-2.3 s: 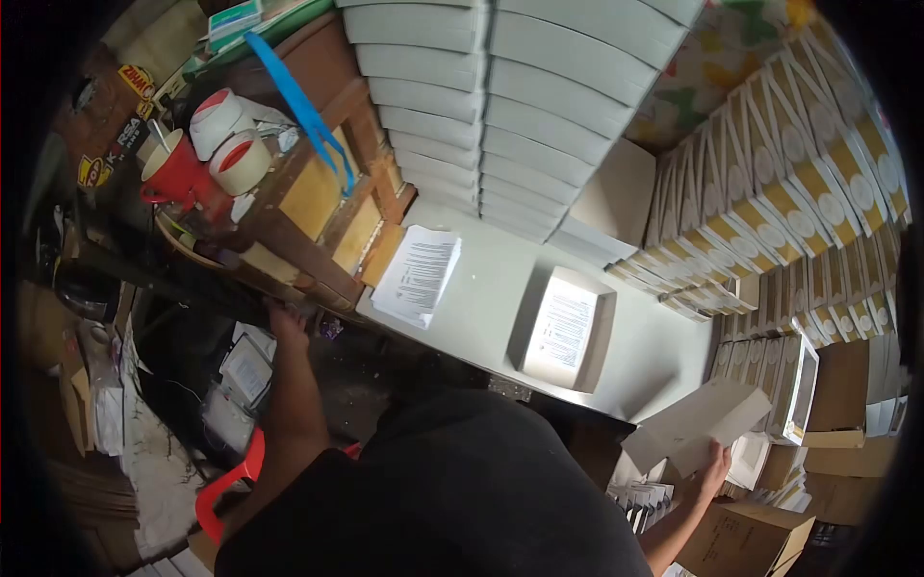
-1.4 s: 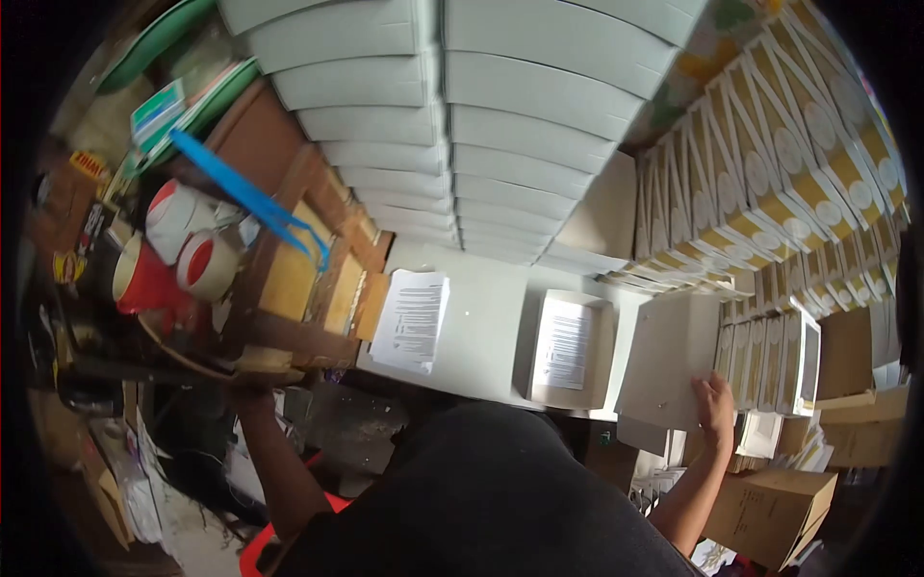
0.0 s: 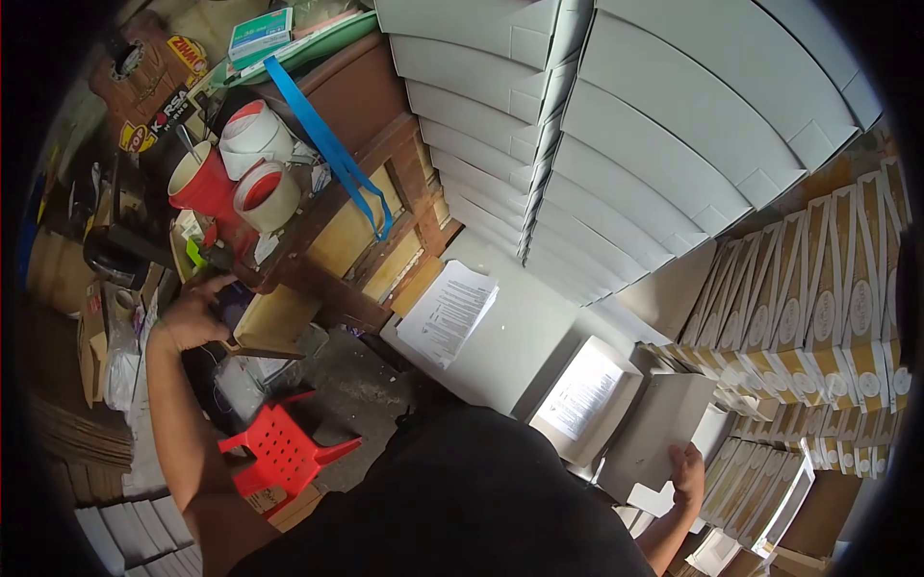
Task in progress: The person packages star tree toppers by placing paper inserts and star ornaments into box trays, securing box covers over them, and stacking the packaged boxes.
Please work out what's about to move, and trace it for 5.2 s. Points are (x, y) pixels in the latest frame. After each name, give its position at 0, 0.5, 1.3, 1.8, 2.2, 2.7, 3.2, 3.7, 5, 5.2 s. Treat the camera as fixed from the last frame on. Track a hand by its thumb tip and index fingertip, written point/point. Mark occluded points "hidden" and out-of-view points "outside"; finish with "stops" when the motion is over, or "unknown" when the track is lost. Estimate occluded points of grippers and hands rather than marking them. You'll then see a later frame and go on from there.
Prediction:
left hand: (225, 335)/(232, 291) (242, 323)/(239, 278) (236, 325)/(243, 283) (222, 318)/(233, 287) (220, 317)/(231, 286) (219, 322)/(235, 285) (219, 313)/(234, 280) (220, 315)/(233, 281) (225, 316)/(233, 282) (227, 319)/(234, 285)

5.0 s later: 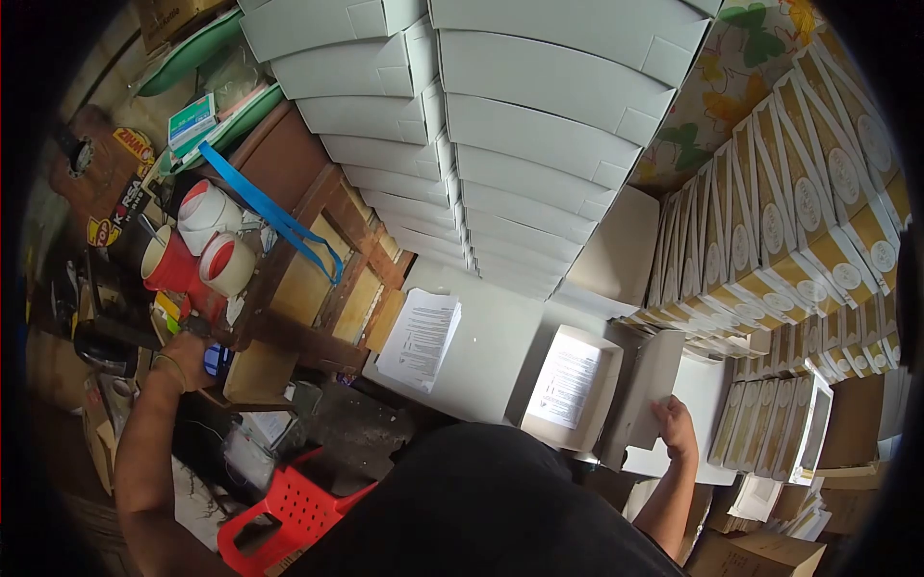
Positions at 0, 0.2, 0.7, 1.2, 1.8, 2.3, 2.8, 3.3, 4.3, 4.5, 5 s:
left hand: (214, 381)/(215, 349) (215, 383)/(216, 351) (216, 381)/(215, 350) (217, 379)/(221, 347) (216, 380)/(222, 345) (210, 384)/(216, 343) (213, 380)/(218, 339) (213, 385)/(216, 340) (172, 355)/(164, 331) (179, 382)/(170, 374) (220, 391)/(222, 368)

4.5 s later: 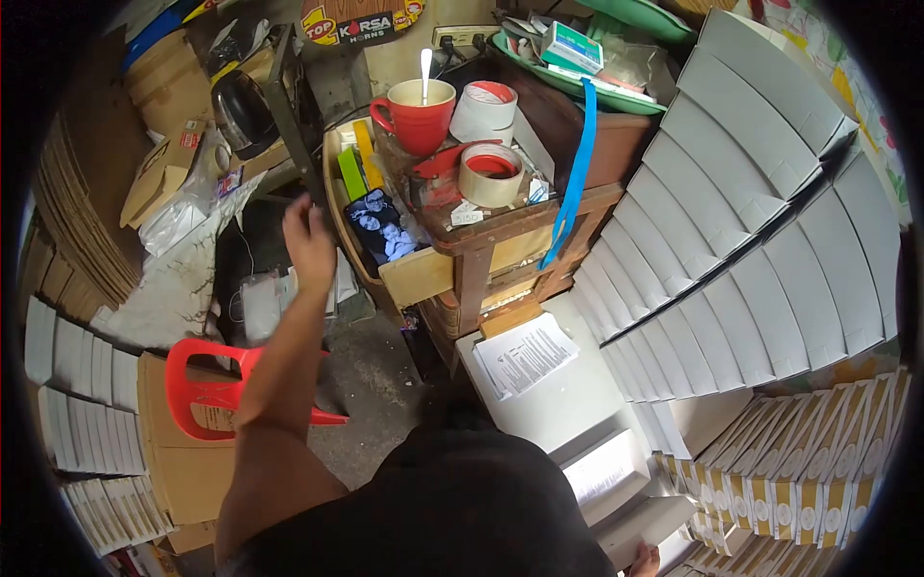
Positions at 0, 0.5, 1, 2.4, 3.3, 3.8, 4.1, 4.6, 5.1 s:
gold star topper on white cardboard insert: (645, 527) (635, 529) (636, 532) (664, 509) (608, 489) (611, 484) (615, 489) (580, 488) (566, 487)
white box tray with instruction sheet: (605, 475) (605, 475) (605, 475) (605, 475) (605, 475) (605, 475) (592, 479) (569, 486) (555, 484)
wooden drawer: (378, 224) (376, 222) (414, 243) hidden hidden hidden hidden hidden hidden
left hand: (318, 211)/(312, 196) (344, 253)/(361, 236) (388, 226)/(412, 208) (625, 481)/(620, 489) (558, 498)/(571, 466) (561, 499)/(575, 462) (559, 500)/(575, 460) (525, 500)/(548, 457) (599, 433)/(603, 428)
right hand: (645, 541)/(640, 542) (640, 544)/(638, 542) (635, 542)/(627, 546) (637, 523)/(631, 524) (563, 543)/(577, 531) (655, 497)/(650, 499) (673, 493)/(667, 487) (623, 496)/(628, 498) (617, 485)/(624, 478)

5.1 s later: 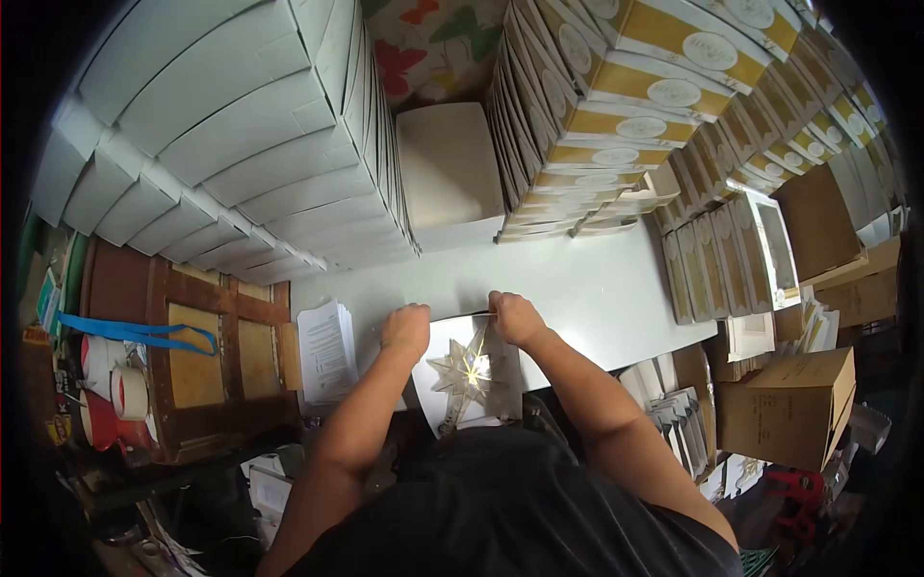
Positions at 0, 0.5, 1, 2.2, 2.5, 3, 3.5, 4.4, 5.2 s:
gold star topper on white cardboard insert: (469, 372) (460, 354) (465, 370) (453, 382) (459, 375) (460, 379) (487, 393) (468, 398) (470, 366)
white box tray with instruction sheet: (469, 375) (461, 359) (460, 372) (445, 364) (443, 358) (459, 382) (479, 397) (459, 397) (464, 360)
left hand: (420, 318)/(420, 308) (398, 351)/(394, 341) (446, 362)/(446, 333) (434, 392)/(436, 383) (432, 390)/(435, 380) (441, 358)/(444, 352) (505, 340)/(503, 337) (504, 362)/(516, 340) (468, 323)/(467, 313)
right hand: (498, 312)/(494, 299) (511, 328)/(531, 298) (514, 338)/(539, 312) (497, 375)/(496, 345) (496, 365)/(500, 341) (534, 326)/(541, 315) (533, 357)/(532, 348) (505, 351)/(504, 357) (486, 309)/(493, 315)

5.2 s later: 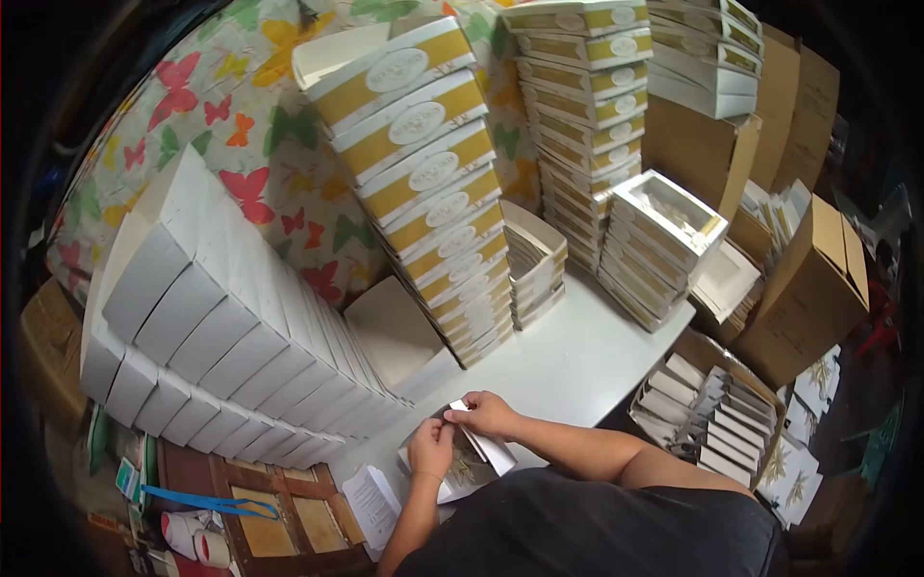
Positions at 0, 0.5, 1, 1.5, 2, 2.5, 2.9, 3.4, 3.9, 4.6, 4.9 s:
gold star topper on white cardboard insert: (465, 463) (466, 466) hidden hidden hidden hidden (458, 426) (473, 435) (467, 430) (471, 439) (454, 444)
white box tray with instruction sheet: (462, 462) (456, 459) (458, 445) (457, 436) (450, 446) (472, 448) (461, 440) (472, 438) (469, 434) (443, 448) (460, 448)
white and gold window box cover: (528, 250) (528, 250) (528, 250) (528, 250) (528, 250) (528, 250) (528, 250) (529, 241) (618, 271) (498, 434) (469, 443)
left hand: (448, 434)/(446, 427) (447, 432)/(445, 429) (440, 430)/(433, 420) (440, 416)/(446, 410) (431, 422)/(433, 416) (461, 420)/(459, 415) (499, 432)/(490, 429) (530, 463)/(519, 449) (486, 474)/(472, 461) (480, 487)/(465, 478) (455, 475)/(434, 467)
right hand: (449, 417)/(464, 420) (444, 429)/(460, 418) (447, 412)/(450, 413) (454, 394)/(461, 401) (441, 411)/(438, 409) (477, 411)/(474, 412) (515, 396)/(515, 386) (514, 285)/(510, 280) (672, 260)/(664, 261) (520, 431)/(522, 419) (489, 445)/(494, 430)

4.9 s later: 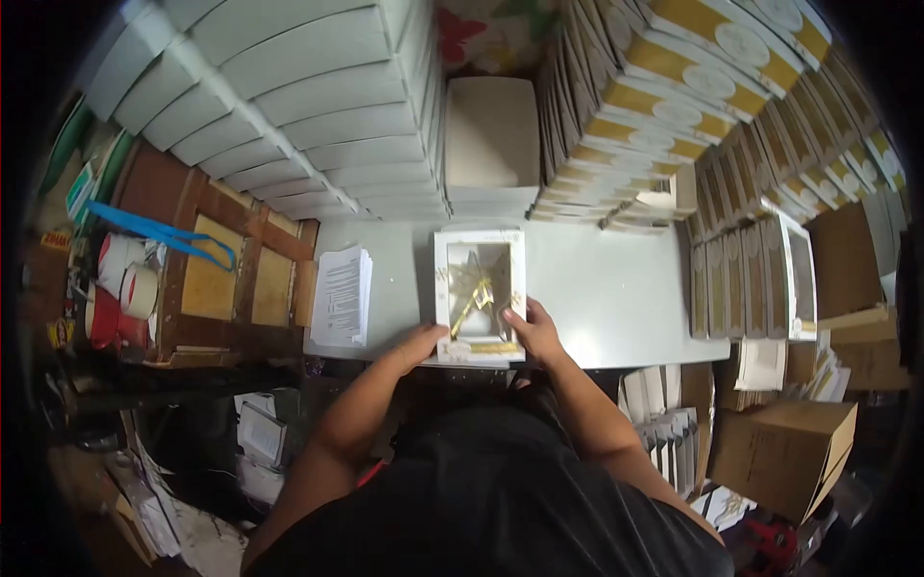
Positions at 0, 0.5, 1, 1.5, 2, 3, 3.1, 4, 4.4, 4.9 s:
gold star topper on white cardboard insert: (475, 290) (481, 364) (476, 359) (497, 326) (791, 307) hidden hidden hidden hidden hidden
white box tray with instruction sheet: (478, 299) (485, 363) (486, 358) (500, 328) (798, 313) (825, 276) (817, 274) stops
white and gold window box cover: (481, 294) (490, 361) (484, 358) (496, 327) (790, 309) (800, 274) (793, 273) stops
empty white box tray: (492, 137) (492, 137) (492, 137) (492, 137) (492, 137) (492, 137) (492, 137) (496, 123) (494, 112) (451, 242)
left hand: (452, 322)/(434, 298) (458, 326)/(456, 307) (502, 318)/(482, 306) (499, 253)/(492, 271) (565, 211)/(557, 180) (625, 267)/(644, 228) (568, 228)/(574, 188) (543, 173)/(529, 168) (529, 158)/(524, 160) (403, 281)/(407, 279)
right hand: (507, 317)/(518, 303) (538, 301)/(528, 309) (523, 303)/(513, 294) (545, 362)/(556, 357) (815, 382)/(813, 375) (842, 340)/(836, 341) (833, 328)/(826, 332) (831, 333)/(827, 326) (750, 367)/(742, 367) (538, 315)/(522, 321)

